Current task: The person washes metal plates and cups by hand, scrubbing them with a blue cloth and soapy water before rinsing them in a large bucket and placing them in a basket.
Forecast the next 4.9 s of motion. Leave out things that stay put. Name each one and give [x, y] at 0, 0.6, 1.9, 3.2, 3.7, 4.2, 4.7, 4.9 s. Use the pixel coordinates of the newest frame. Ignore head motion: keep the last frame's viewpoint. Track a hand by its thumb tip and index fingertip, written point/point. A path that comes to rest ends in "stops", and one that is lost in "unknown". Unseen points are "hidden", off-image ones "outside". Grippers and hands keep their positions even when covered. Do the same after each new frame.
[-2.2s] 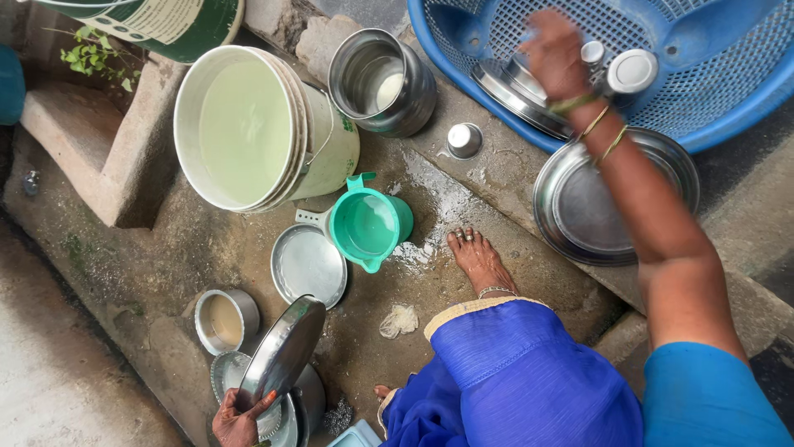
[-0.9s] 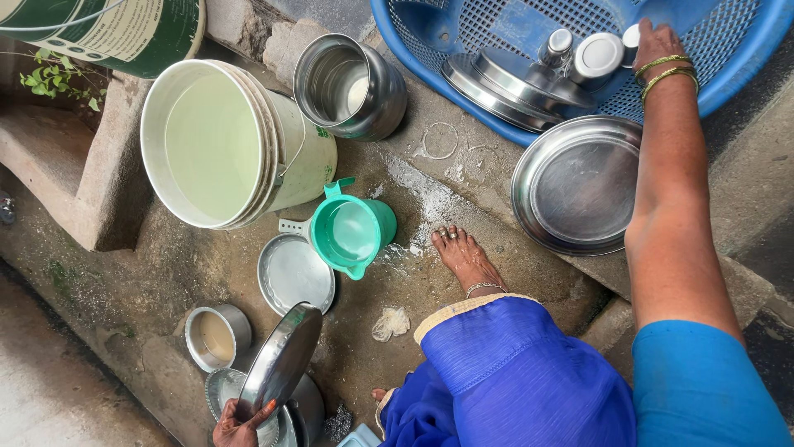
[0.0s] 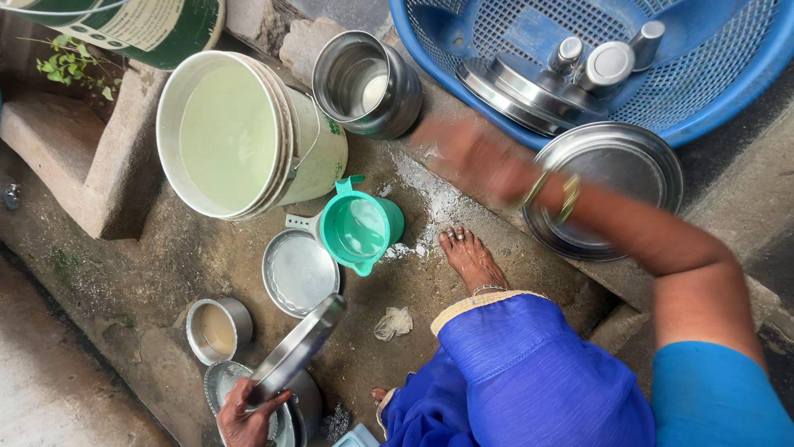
large plain steel plate: [298, 349] [363, 312] [526, 96] [401, 190] stops
steel plate with embossed rim: [300, 272] [300, 272] [300, 272] [300, 272] [302, 284] [311, 296] [328, 336] [308, 337]
left hand: [287, 398]/[266, 388] [317, 387]/[285, 352] [322, 385]/[314, 365] outside outside/[330, 429] [352, 441]/[351, 418] [355, 429]/[355, 408] [354, 427]/[351, 405]
right hand: [460, 164]/[441, 146] [413, 320]/[399, 296] [581, 90]/[608, 38] [420, 275]/[415, 265] [365, 243]/[372, 237] [386, 261]/[383, 254] [410, 284]/[407, 283] [383, 274]/[387, 277]

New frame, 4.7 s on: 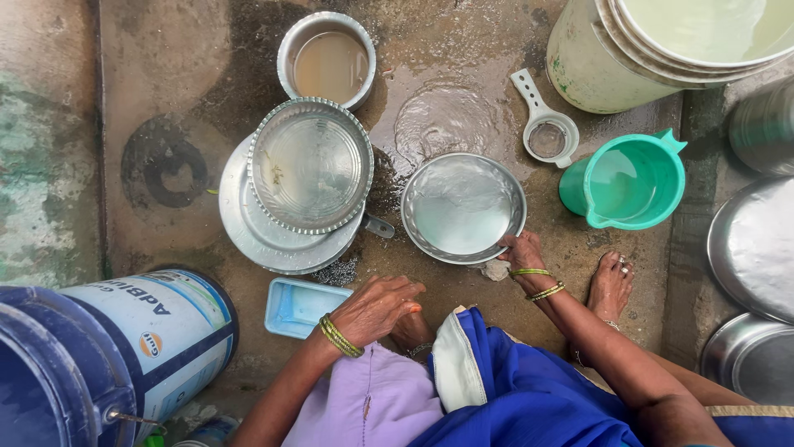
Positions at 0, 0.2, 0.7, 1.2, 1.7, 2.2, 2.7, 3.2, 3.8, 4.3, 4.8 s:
steel plate with embossed rim: [463, 209] [459, 188] [452, 185] [464, 148] [453, 171] [449, 157] [412, 146] [441, 148] [468, 140] [293, 81] [323, 120]
small metal plate with fluted rim: [310, 165] [310, 165] [310, 165] [310, 165] [310, 165] [310, 165] [310, 165] [310, 165] [310, 165] [318, 198] [405, 153]
left hand: [416, 311]/[421, 290] [421, 309]/[426, 285] [401, 280]/[403, 268] [391, 266]/[388, 261] [409, 245]/[425, 221] [408, 194]/[403, 196] [374, 174]/[371, 169] [397, 168]/[398, 163] [421, 185]/[419, 176] [290, 180]/[283, 170] [301, 188]/[296, 180]
right hand: [501, 237]/[499, 234] [501, 207]/[503, 214] [493, 208]/[490, 211] [507, 193]/[505, 193] [507, 205]/[504, 208] [531, 164]/[506, 170] [514, 187]/[505, 185] [652, 157]/[643, 151] [554, 124]/[544, 115] [380, 157]/[388, 156] [460, 158]/[464, 155]

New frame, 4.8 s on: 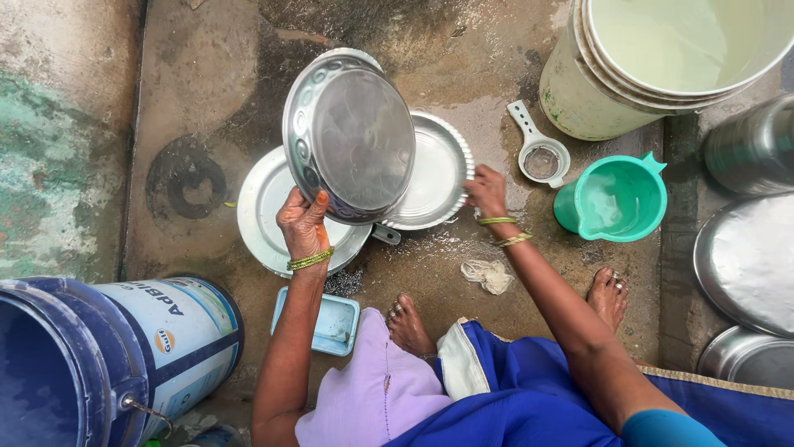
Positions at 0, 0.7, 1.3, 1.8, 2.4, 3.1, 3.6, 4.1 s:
steel plate with embossed rim: [350, 137] [434, 152] [475, 149] [464, 151] [447, 135] [441, 141] [442, 168] [470, 150]
small metal plate with fluted rim: [418, 170] [533, 156] stops
left hand: [324, 197]/[319, 190] [397, 188]/[393, 183] [435, 182]/[428, 179] [422, 188]/[418, 183] [423, 171]/[417, 160] [426, 199]/[423, 194] [426, 221]/[425, 218] [430, 189]/[404, 148]
right hand: [464, 185]/[468, 183] [626, 79]/[624, 68] [565, 29]/[553, 49] [676, 20]/[674, 29] [592, 25]/[585, 31] [564, 44]/[556, 58] [515, 113]/[522, 109] [507, 100]/[502, 99]

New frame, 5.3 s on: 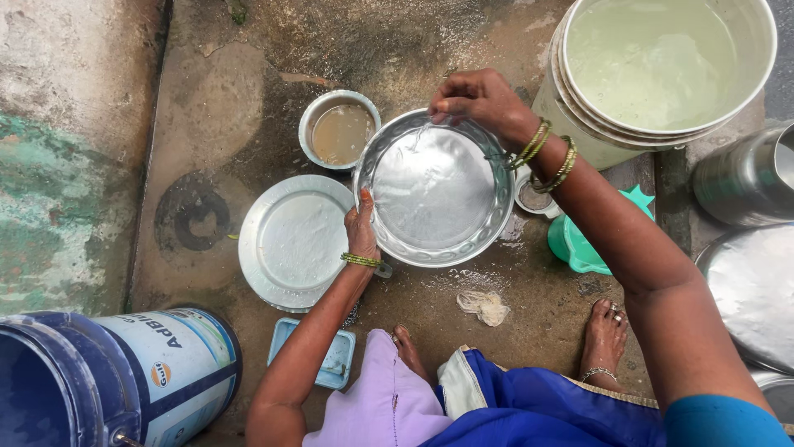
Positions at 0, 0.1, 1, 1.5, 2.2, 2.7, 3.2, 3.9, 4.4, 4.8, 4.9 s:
steel plate with embossed rim: [434, 187] [434, 185] [433, 206] [433, 192] [414, 192] [393, 195] [430, 205] [496, 244] [545, 303] [592, 344] [601, 352]
left hand: [362, 191]/[368, 210] [363, 189]/[373, 198] [368, 207]/[375, 204] [398, 204]/[403, 188] [422, 214]/[432, 200] [411, 205]/[413, 190] [364, 205]/[372, 193] [410, 249]/[432, 236] [512, 306]/[526, 296] [561, 343]/[576, 337] [570, 358]/[585, 351]
right hand: [446, 99]/[442, 104] [484, 84]/[480, 88] [409, 139]/[409, 150] [580, 78]/[579, 81] [506, 103]/[501, 121] [455, 219]/[446, 192] [491, 203]/[476, 193] [586, 230]/[584, 209] [633, 305]/[630, 295] [603, 313]/[591, 307] [604, 308]/[585, 303]

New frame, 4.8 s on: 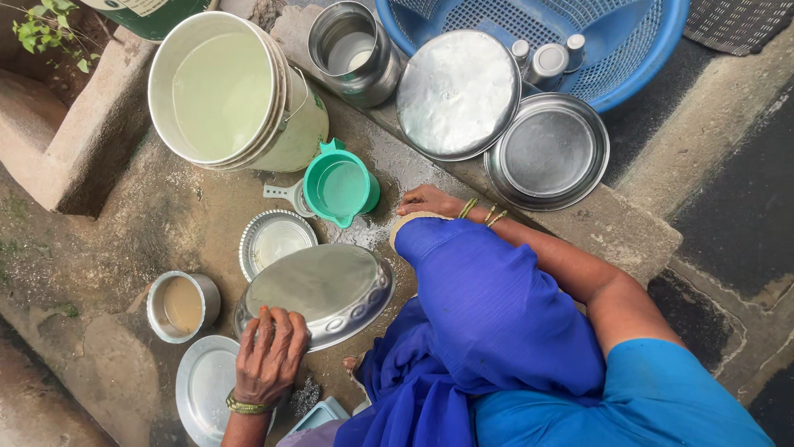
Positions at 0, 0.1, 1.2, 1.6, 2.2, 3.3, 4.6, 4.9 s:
steel plate with embossed rim: [315, 297] [323, 294] [478, 165] [572, 144] [574, 142] [596, 123] [583, 130] [554, 148]
steel plate with wide smooth rim: [547, 150] [547, 150] [547, 150] [547, 150] [547, 150] [562, 142] [593, 132] hidden
left hand: [292, 325]/[293, 313] [304, 326]/[306, 312] [304, 298]/[314, 271] [323, 308]/[321, 274] [324, 312]/[325, 276] [321, 328]/[323, 291] [308, 340]/[304, 312] [312, 430]/[302, 414]
right hand: [400, 213]/[402, 213] [391, 214]/[393, 218] [521, 143]/[523, 124] [619, 135]/[630, 129] [614, 132]/[626, 127] [603, 125]/[634, 104] [652, 83]/[667, 65] [596, 68]/[597, 70]

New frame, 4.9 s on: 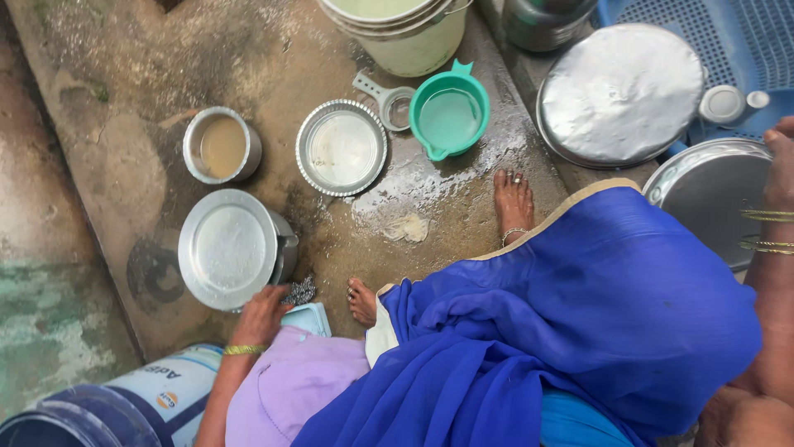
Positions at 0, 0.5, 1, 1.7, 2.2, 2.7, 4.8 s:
left hand: [291, 307]/[289, 288] [314, 383]/[317, 379] outside outside [446, 299]/[438, 284] [178, 367]/[180, 352] outside
right hand: [774, 141]/[770, 144] [545, 121]/[540, 109] [504, 157]/[497, 145] [487, 194]/[488, 198] [470, 159]/[472, 166] [436, 138]/[441, 139] [383, 241]/[377, 239]

